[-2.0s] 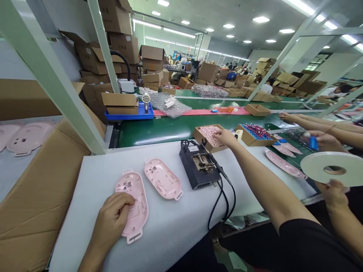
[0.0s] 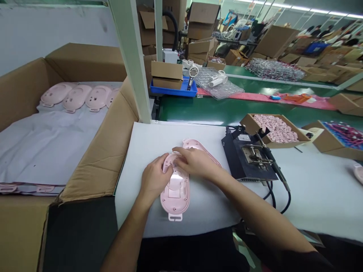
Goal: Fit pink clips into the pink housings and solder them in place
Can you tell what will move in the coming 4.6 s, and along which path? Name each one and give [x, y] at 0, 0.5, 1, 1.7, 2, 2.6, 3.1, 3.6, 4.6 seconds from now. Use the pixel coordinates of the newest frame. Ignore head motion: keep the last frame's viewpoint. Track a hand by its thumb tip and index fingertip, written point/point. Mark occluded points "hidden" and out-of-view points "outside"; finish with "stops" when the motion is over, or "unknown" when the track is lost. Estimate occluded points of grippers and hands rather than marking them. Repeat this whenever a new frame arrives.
pink oval housing: [175, 187] [175, 188] [169, 186] [172, 185] [171, 184] [157, 171] stops
pink oval housing: [201, 152] [201, 152] [201, 152] [201, 152] [201, 152] [204, 161] [207, 187] [205, 186] [208, 187]
left hand: [169, 165]/[170, 153] [170, 167]/[171, 155] [176, 165]/[176, 156] [177, 169]/[179, 157] [173, 166]/[174, 155] [220, 197]/[213, 183] [207, 199]/[202, 202] [202, 195]/[198, 198] [212, 187]/[211, 168]
right hand: [178, 160]/[173, 151] [178, 161]/[172, 152] [177, 163]/[175, 153] [178, 165]/[175, 156] [181, 161]/[175, 150] [218, 151]/[211, 148] [213, 165]/[209, 165] [212, 172]/[205, 173] [211, 163]/[203, 162]

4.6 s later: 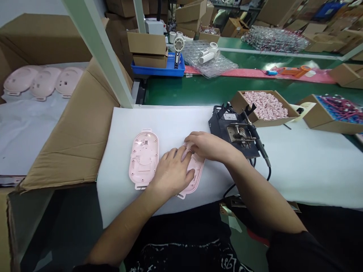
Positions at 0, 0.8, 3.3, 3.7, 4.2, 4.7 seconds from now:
pink oval housing: [192, 169] [192, 165] [185, 163] [184, 164] stops
black soldering iron: [259, 144] [257, 140] hidden [228, 174] [226, 174] [225, 179]
left hand: [191, 168]/[192, 151] [192, 165]/[185, 149] [178, 160]/[183, 147] [176, 161]/[182, 149] [175, 162]/[182, 150] [177, 163]/[183, 152]
right hand: [193, 146]/[186, 145] [255, 127]/[256, 122] unknown

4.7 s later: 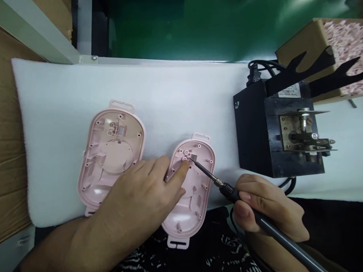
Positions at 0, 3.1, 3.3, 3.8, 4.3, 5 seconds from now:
pink oval housing: [112, 159] [130, 157] [137, 158] [143, 158] stops
pink oval housing: [188, 190] [178, 204] stops
black soldering iron: [258, 218] hidden hidden [157, 176] [151, 177] [149, 177]
small pink clip: [113, 128] [128, 129] [133, 128] [144, 127] stops
left hand: [175, 183]/[185, 161] [99, 179]/[106, 158] [100, 153]/[102, 136] [110, 156]/[118, 137] stops

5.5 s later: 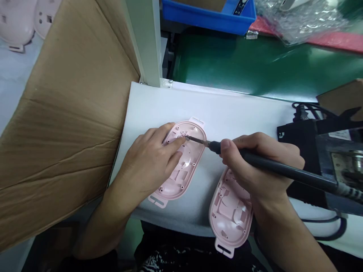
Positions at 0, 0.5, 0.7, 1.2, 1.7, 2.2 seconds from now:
pink oval housing: [180, 161] [180, 160] [180, 161] [174, 157] [240, 208] [264, 222]
pink oval housing: [231, 209] [231, 209] [231, 209] [231, 209] [238, 212] [254, 220]
black soldering iron: [269, 165] [271, 165] [270, 165] hidden outside outside
left hand: [179, 151]/[185, 138] [179, 151]/[186, 138] [180, 151]/[186, 139] [174, 147]/[182, 133] [241, 193]/[246, 164] [255, 212]/[262, 184]
right hand: [221, 142]/[226, 151] [223, 141]/[228, 150] [222, 141]/[227, 150] outside outside outside

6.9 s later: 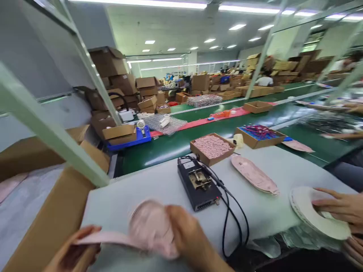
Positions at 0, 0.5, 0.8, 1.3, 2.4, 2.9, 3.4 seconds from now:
pink oval housing: [108, 239] [139, 228] [141, 226] [140, 225] [150, 238] [151, 240] [150, 242]
pink oval housing: [153, 229] [166, 203] stops
left hand: [103, 222]/[105, 212] [135, 200]/[136, 195] [134, 199]/[136, 197] [134, 199]/[136, 198] [143, 217]/[149, 204] [142, 221]/[151, 211] [142, 224]/[150, 215]
right hand: [174, 221]/[162, 212] [191, 190]/[187, 185] [212, 144]/[214, 144] [206, 146]/[210, 145] [142, 221]/[145, 222] [146, 216]/[139, 216] [144, 218]/[143, 221]

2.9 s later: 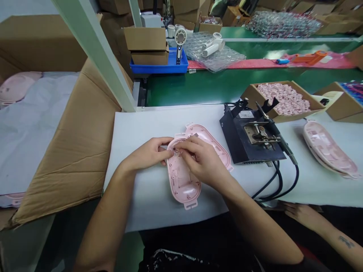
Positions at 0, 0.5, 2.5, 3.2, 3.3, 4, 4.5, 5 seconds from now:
pink oval housing: [184, 172] [183, 173] [143, 146] stops
pink oval housing: [211, 145] [211, 145] [211, 145] [216, 152] [214, 155] [215, 161] [218, 165] [216, 166]
small pink clip: [176, 151] [175, 153] hidden [142, 128] stops
small pink clip: hidden hidden hidden hidden hidden [300, 80] [212, 140] [208, 141]
left hand: [177, 153]/[184, 147] [176, 156]/[184, 150] [141, 123]/[134, 112] [196, 137]/[189, 116] [200, 138]/[190, 118] [203, 143]/[207, 129] [208, 144]/[212, 131] [209, 145]/[213, 132]
right hand: [182, 150]/[174, 148] [178, 152]/[175, 154] [271, 95]/[275, 96] [279, 95]/[281, 96] [282, 92]/[283, 93] [308, 84]/[299, 79] [216, 142]/[213, 142] [213, 140]/[210, 139]

